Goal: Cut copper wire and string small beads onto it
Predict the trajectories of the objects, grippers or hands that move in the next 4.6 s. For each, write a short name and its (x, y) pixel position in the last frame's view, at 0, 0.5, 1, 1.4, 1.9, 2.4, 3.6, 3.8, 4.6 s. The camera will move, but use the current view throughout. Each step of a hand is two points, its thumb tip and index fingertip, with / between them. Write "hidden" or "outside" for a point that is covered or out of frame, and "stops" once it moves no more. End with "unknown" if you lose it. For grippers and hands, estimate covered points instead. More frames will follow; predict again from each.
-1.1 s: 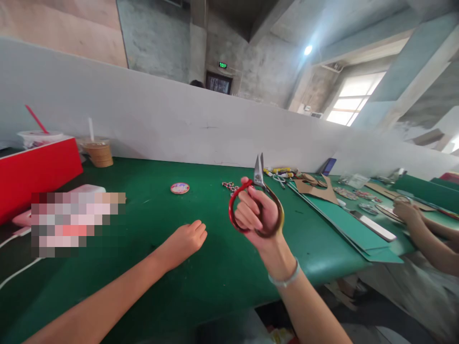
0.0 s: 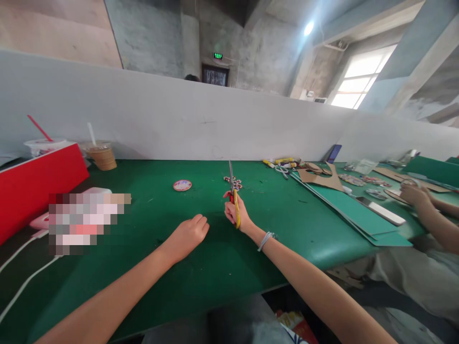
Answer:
red and yellow handled scissors: (235, 198) (253, 189) (213, 199) (230, 196) (239, 195) hidden (249, 211) stops
thin copper wire: hidden hidden hidden hidden hidden hidden (211, 228) (216, 229) (218, 219)
left hand: (200, 227)/(201, 233) (198, 227)/(200, 234) (200, 226)/(204, 227) (198, 226)/(200, 232) (198, 227)/(200, 232) (190, 223)/(195, 228) (208, 230)/(210, 233) (208, 231)/(211, 234) (196, 215)/(199, 221)
right hand: (225, 205)/(225, 196) (241, 191)/(242, 186) (202, 205)/(203, 200) (218, 201)/(219, 197) (227, 199)/(227, 195) unknown

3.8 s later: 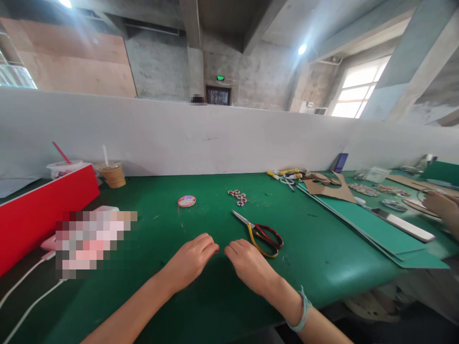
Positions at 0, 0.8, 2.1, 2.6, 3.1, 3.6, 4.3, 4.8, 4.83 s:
red and yellow handled scissors: (257, 231) (257, 231) (257, 231) (257, 231) (257, 231) (255, 231) (265, 233) (287, 219) (289, 217)
thin copper wire: (222, 249) (224, 238) (220, 227) (216, 224) (214, 224) hidden hidden (218, 236) (218, 236)
left hand: (214, 251)/(216, 254) (201, 234)/(205, 240) (188, 225)/(188, 230) (175, 222)/(174, 226) (169, 222)/(169, 226) (158, 224)/(160, 225) (181, 273)/(180, 282) (211, 238)/(211, 240) (211, 238)/(212, 240)
right hand: (233, 254)/(229, 260) (253, 241)/(246, 245) (255, 231)/(250, 235) (260, 225)/(259, 231) (260, 224)/(257, 228) (257, 233)/(254, 226) (270, 236)/(266, 226) (279, 220)/(275, 217) (282, 218)/(276, 216)

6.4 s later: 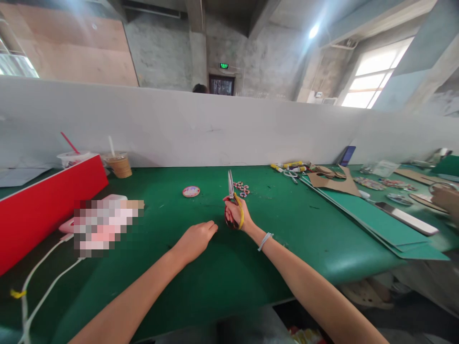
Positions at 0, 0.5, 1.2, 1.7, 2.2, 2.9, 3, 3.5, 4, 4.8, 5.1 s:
red and yellow handled scissors: (234, 201) (253, 201) (264, 201) (250, 205) (238, 218) (233, 221) (234, 220) (254, 204) (269, 201) (279, 195) (277, 195)
left hand: (213, 231)/(214, 236) (213, 230)/(214, 234) (210, 224)/(211, 226) (212, 228)/(213, 229) (216, 229)/(219, 226) (218, 234)/(219, 240) (216, 233)/(218, 240) (201, 219)/(202, 227) (191, 214)/(191, 222) (179, 205)/(179, 212) (178, 205)/(178, 211)
right hand: (225, 200)/(224, 199) (249, 203)/(246, 200) (257, 193)/(255, 196) (242, 213)/(242, 205) (231, 230)/(228, 219) (230, 235)/(219, 222) (230, 234)/(220, 221) (248, 214)/(241, 203) (262, 208)/(257, 198) (273, 197)/(271, 189) (270, 198)/(269, 192)

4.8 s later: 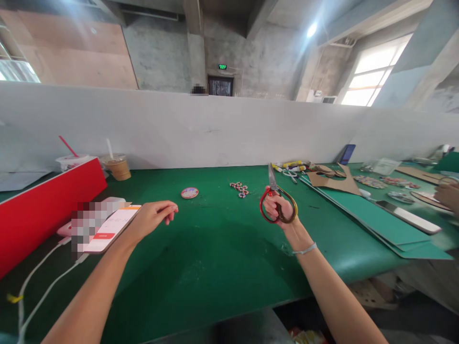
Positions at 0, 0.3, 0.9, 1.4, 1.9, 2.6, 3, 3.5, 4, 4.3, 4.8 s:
red and yellow handled scissors: (276, 196) (275, 196) (293, 193) (241, 206) (239, 207) (233, 209) (253, 208) (279, 205) stops
left hand: (176, 207)/(176, 214) (175, 207)/(175, 213) (192, 222)/(194, 226) (200, 231)/(202, 236) (199, 231)/(201, 236) (217, 237)/(214, 243) (217, 237)/(214, 245) (216, 239)/(214, 243) (203, 240)/(215, 244) (200, 240)/(213, 244) (194, 242)/(209, 244)
right hand: (270, 198)/(268, 190) (268, 199)/(267, 192) (286, 186)/(288, 189) (233, 209)/(233, 205) (230, 212)/(231, 205) (227, 219)/(225, 209) (247, 216)/(244, 205) (271, 212)/(270, 202) stops

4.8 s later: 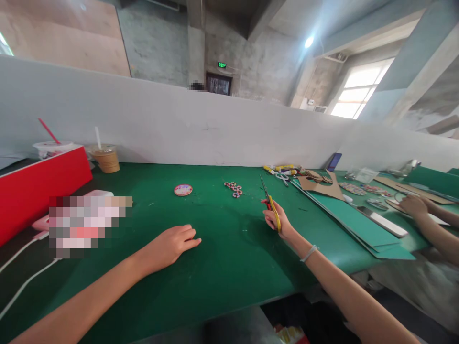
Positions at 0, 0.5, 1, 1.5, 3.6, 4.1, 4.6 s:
red and yellow handled scissors: (272, 205) (249, 163) (215, 206) (222, 212) hidden (273, 212) (277, 211)
left hand: (186, 241)/(202, 243) (190, 244)/(201, 245) (191, 245)/(202, 246) (194, 245)/(201, 246) (191, 243)/(202, 244) (242, 221)/(250, 218) (212, 230)/(216, 238)
right hand: (264, 211)/(263, 201) (245, 171)/(246, 162) (203, 206)/(207, 205) (213, 221)/(213, 210) unknown

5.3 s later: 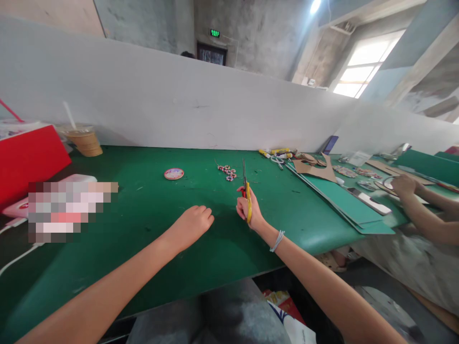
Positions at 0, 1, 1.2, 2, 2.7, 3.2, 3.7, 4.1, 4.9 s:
red and yellow handled scissors: (247, 193) (215, 193) (226, 193) (255, 195) (274, 199) (260, 203) stops
thin copper wire: hidden hidden hidden hidden hidden hidden (201, 208) (214, 205) (219, 201)
left hand: (207, 218)/(206, 225) (204, 220)/(206, 221) (205, 222)/(206, 223) (202, 221)/(203, 228) (199, 221)/(203, 227) (198, 213)/(201, 221) (197, 207)/(200, 213) (193, 206)/(197, 214) (183, 202)/(187, 210)
right hand: (238, 201)/(239, 190) (210, 203)/(210, 192) unknown

